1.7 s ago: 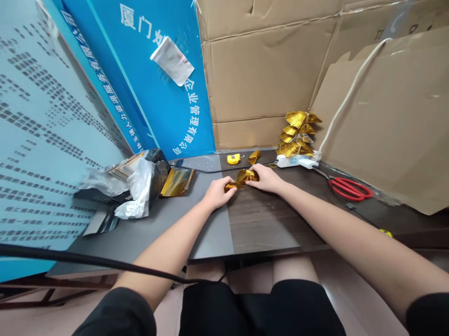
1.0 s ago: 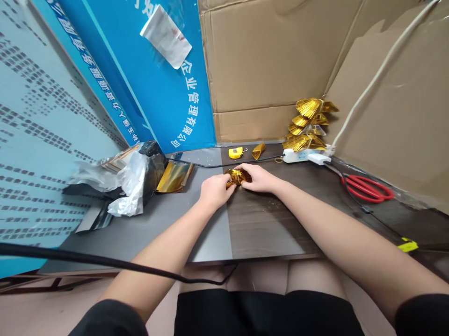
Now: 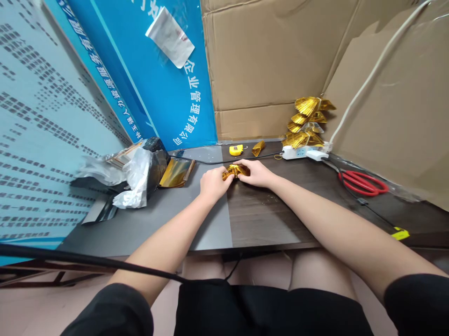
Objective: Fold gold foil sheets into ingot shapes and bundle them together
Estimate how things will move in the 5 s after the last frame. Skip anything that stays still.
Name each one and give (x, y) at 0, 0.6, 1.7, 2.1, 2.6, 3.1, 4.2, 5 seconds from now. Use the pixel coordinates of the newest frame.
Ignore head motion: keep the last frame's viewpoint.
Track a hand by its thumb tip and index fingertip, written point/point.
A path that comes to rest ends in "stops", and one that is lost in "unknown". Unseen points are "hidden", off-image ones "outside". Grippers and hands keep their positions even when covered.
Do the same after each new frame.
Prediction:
pleated gold foil ingot: (235, 171) (237, 171) (237, 171) (238, 171) (239, 172) (238, 171) (235, 160) (234, 162)
left hand: (231, 176)/(226, 178) (232, 175)/(230, 176) stops
right hand: (238, 176)/(232, 166) (237, 178)/(229, 166) (238, 177)/(231, 166) (238, 177)/(231, 166) (238, 177)/(231, 167) (238, 178)/(231, 167) (235, 164)/(240, 152) (234, 168)/(235, 158)

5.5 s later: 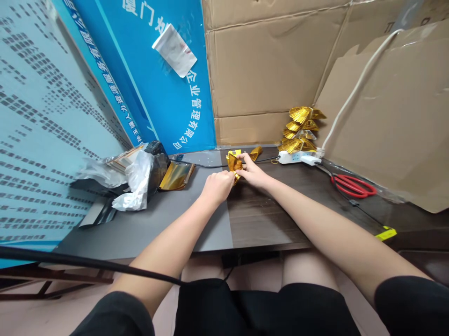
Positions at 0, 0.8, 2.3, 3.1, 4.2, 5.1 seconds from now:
right hand: (235, 172)/(234, 159) (234, 174)/(229, 165) (234, 170)/(231, 163) (236, 163)/(234, 158) (238, 162)/(238, 155) (238, 159)/(240, 155)

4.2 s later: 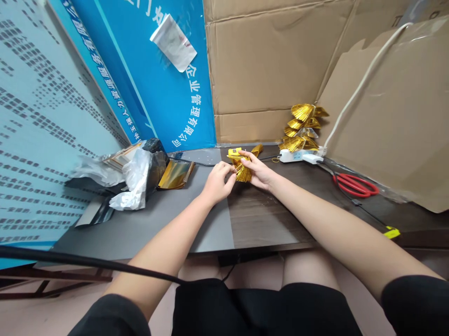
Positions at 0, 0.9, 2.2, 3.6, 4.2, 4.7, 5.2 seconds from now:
pleated gold foil ingot: (241, 169) (243, 168) (235, 171) (235, 160) (236, 170) (234, 175) (267, 173)
left hand: (235, 175)/(237, 174) (235, 175)/(238, 174) (237, 179)/(231, 172) (232, 168)/(226, 170) (237, 173)/(228, 174) (237, 178)/(224, 180) (233, 170)/(228, 172)
right hand: (240, 160)/(239, 153) (240, 158)/(241, 153) (235, 175)/(232, 158) (233, 171)/(242, 143) (233, 179)/(226, 167) (232, 184)/(225, 172) (257, 160)/(256, 156)

